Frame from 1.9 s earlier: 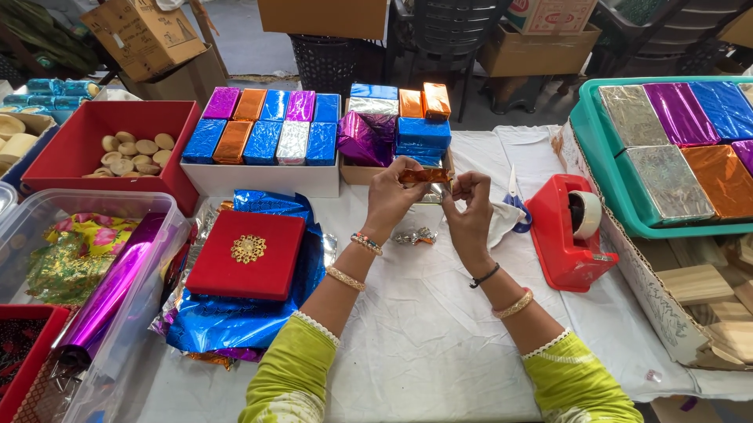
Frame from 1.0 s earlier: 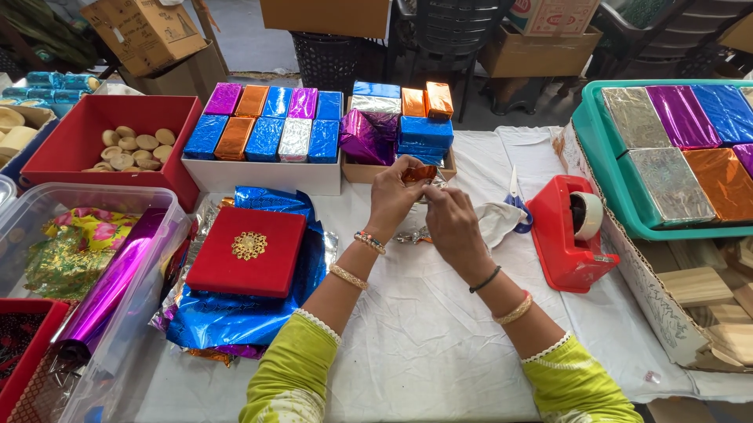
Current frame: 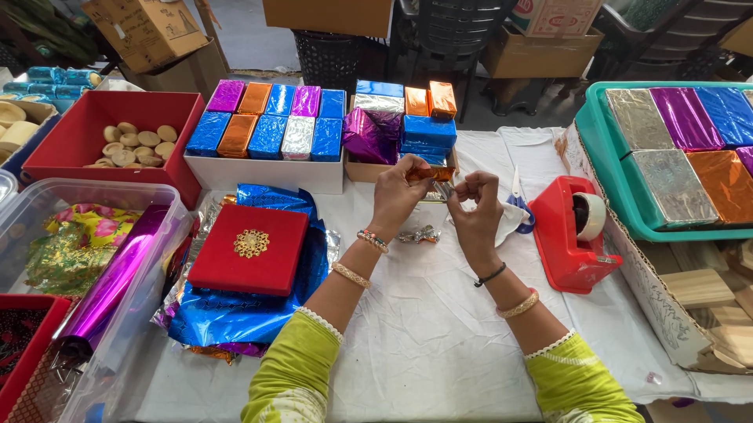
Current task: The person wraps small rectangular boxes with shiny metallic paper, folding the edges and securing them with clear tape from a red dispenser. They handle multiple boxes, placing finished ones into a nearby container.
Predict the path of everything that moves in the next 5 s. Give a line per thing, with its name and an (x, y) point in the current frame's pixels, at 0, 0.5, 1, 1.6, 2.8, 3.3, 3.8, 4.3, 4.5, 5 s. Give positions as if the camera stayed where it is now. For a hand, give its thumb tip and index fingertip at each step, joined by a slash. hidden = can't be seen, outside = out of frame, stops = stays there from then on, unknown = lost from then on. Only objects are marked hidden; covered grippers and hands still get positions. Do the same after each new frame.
left hand: (432, 179)/(427, 169) (432, 178)/(427, 170) (434, 176)/(426, 170) (414, 172)/(389, 177) (417, 196)/(415, 189) (414, 209)/(417, 206) (421, 201)/(412, 203) (417, 184)/(418, 165) (418, 183)/(416, 159) (415, 179)/(409, 158)
right hand: (451, 193)/(469, 180) (444, 192)/(457, 181) (445, 195)/(441, 179) (439, 195)/(432, 184) (441, 195)/(429, 178) (449, 195)/(432, 178) (444, 197)/(430, 176) (437, 197)/(437, 161) (438, 193)/(443, 156) (439, 189)/(438, 164)

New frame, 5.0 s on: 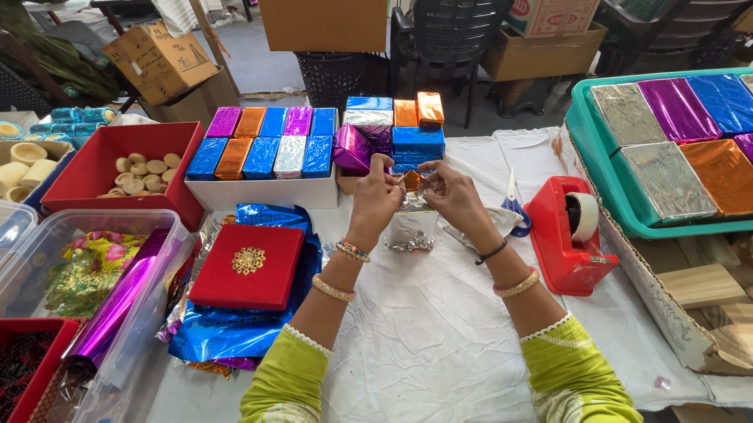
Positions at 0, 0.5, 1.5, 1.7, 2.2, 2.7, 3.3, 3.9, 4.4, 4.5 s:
left hand: (399, 185)/(391, 165) (401, 186)/(403, 175) (404, 199)/(400, 198) (405, 202)/(403, 201) (402, 207)/(402, 208) (386, 217)/(399, 209) (390, 216)/(397, 206) (402, 212)/(407, 190) (396, 212)/(411, 179) (399, 215)/(412, 177)
right hand: (424, 192)/(421, 168) (426, 191)/(420, 175) (423, 200)/(427, 197) (426, 204)/(429, 201) (422, 222)/(428, 207) (422, 215)/(424, 198) (423, 215)/(402, 201) (423, 213)/(397, 176) (422, 211)/(417, 190) (421, 210)/(420, 190)

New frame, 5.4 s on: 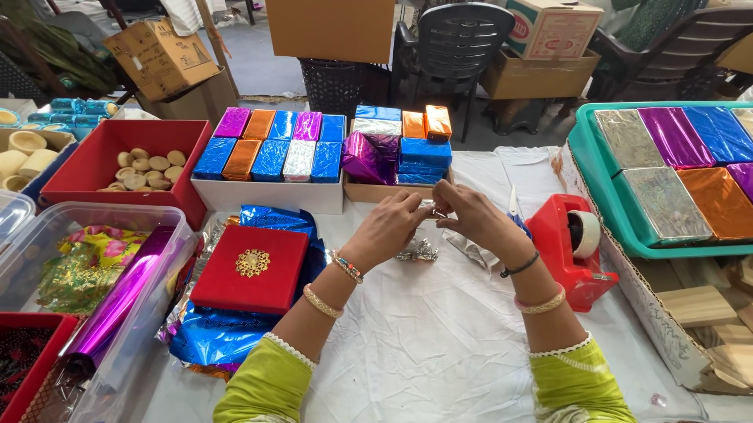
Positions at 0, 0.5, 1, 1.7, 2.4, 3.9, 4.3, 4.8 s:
strip of clear tape: hidden hidden hidden hidden hidden (601, 270) (603, 281) (603, 289)
right hand: (433, 226)/(443, 200) (432, 224)/(437, 200) (536, 208)/(550, 196) (689, 291)/(700, 290) (609, 258)/(611, 266) (616, 272)/(627, 255) (617, 289)/(627, 273) (604, 296)/(613, 294)

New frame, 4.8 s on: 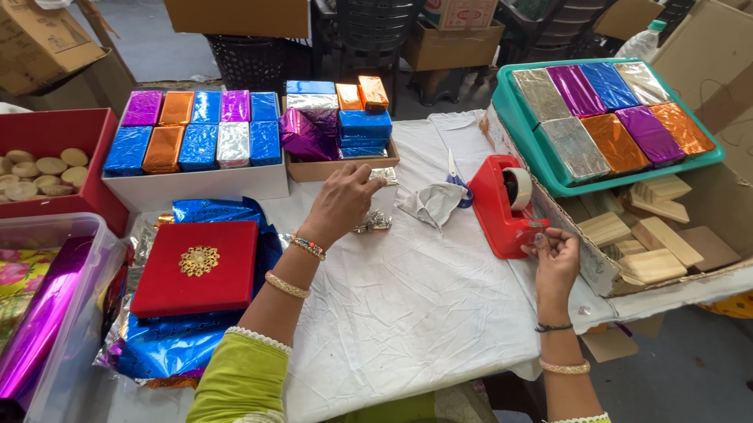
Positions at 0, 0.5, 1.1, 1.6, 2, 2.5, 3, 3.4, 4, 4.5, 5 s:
strip of clear tape: (535, 229) (529, 237) (432, 180) (384, 174) (383, 175) (383, 173) hidden hidden hidden hidden hidden
right hand: (537, 235)/(544, 232) (533, 240)/(534, 242) (431, 180)/(434, 178) (384, 170)/(387, 169) (384, 175)/(389, 173) (383, 176)/(389, 170) (386, 177)/(389, 174) (384, 186)/(388, 181) (384, 169)/(387, 169) (392, 177)/(394, 160) (391, 176)/(382, 170)

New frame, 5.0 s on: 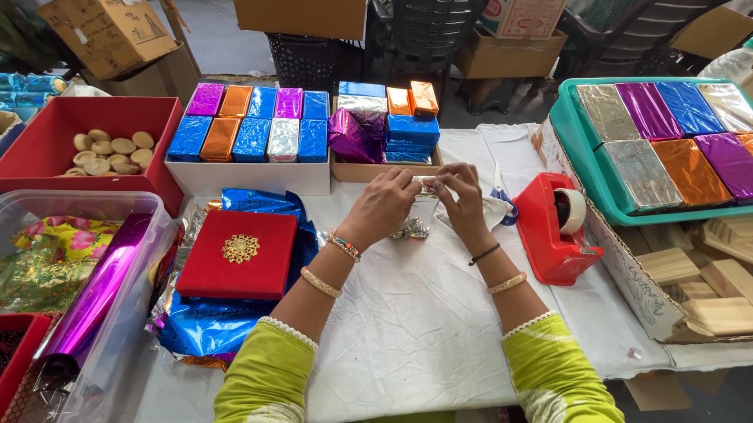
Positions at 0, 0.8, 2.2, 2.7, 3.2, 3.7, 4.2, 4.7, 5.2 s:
strip of clear tape: hidden hidden hidden (577, 239) (582, 231) (583, 238) (587, 250) (581, 260) (576, 262)
left hand: (408, 198)/(419, 186) (410, 202)/(410, 170) (404, 193)/(402, 181) stops
right hand: (434, 185)/(426, 179) (417, 206)/(421, 185) (596, 233)/(601, 236) (585, 238)/(593, 240) (595, 228)/(602, 236) (589, 244)/(601, 228) (595, 258)/(609, 249) (584, 267)/(589, 264) (578, 267)/(578, 268)

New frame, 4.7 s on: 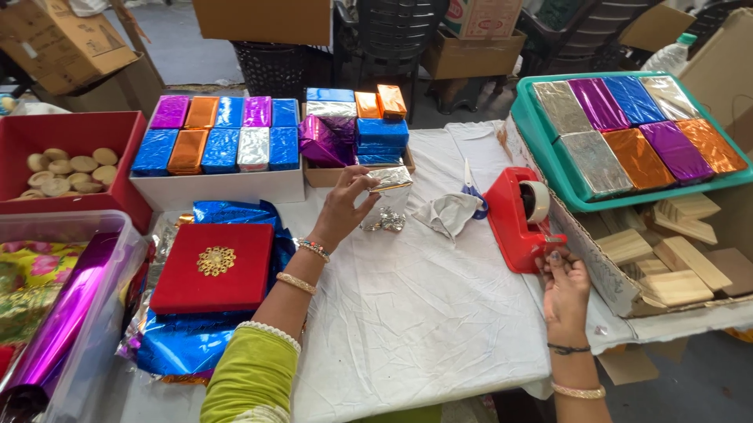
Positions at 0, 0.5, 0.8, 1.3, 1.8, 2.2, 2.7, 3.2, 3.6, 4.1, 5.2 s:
small box wrapped in silver foil with orange lining: (387, 197) (387, 199) (388, 198) (388, 201) (387, 202) (387, 202) (388, 202) (385, 202) (380, 188) (379, 167) (384, 178)
strip of clear tape: (551, 247) (546, 249) (535, 261) (437, 199) (383, 177) (382, 178) hidden hidden hidden hidden hidden
left hand: (378, 195)/(377, 183) (377, 195)/(375, 183) (378, 195)/(377, 182) (379, 196)/(379, 184) (380, 196)/(379, 185) (379, 196)/(375, 174) (379, 196)/(380, 175) (379, 197)/(377, 173) (370, 185)/(349, 150) (344, 170)/(328, 152) (370, 203)/(352, 187)
right hand: (554, 254)/(558, 250) (549, 253)/(549, 255) (528, 262)/(532, 262) (439, 201)/(441, 200) (386, 173)/(392, 173) (384, 177)/(390, 173) (391, 177)/(390, 171) (391, 198)/(388, 180) (408, 190)/(411, 157) (441, 165)/(429, 164) (391, 179)/(396, 138)

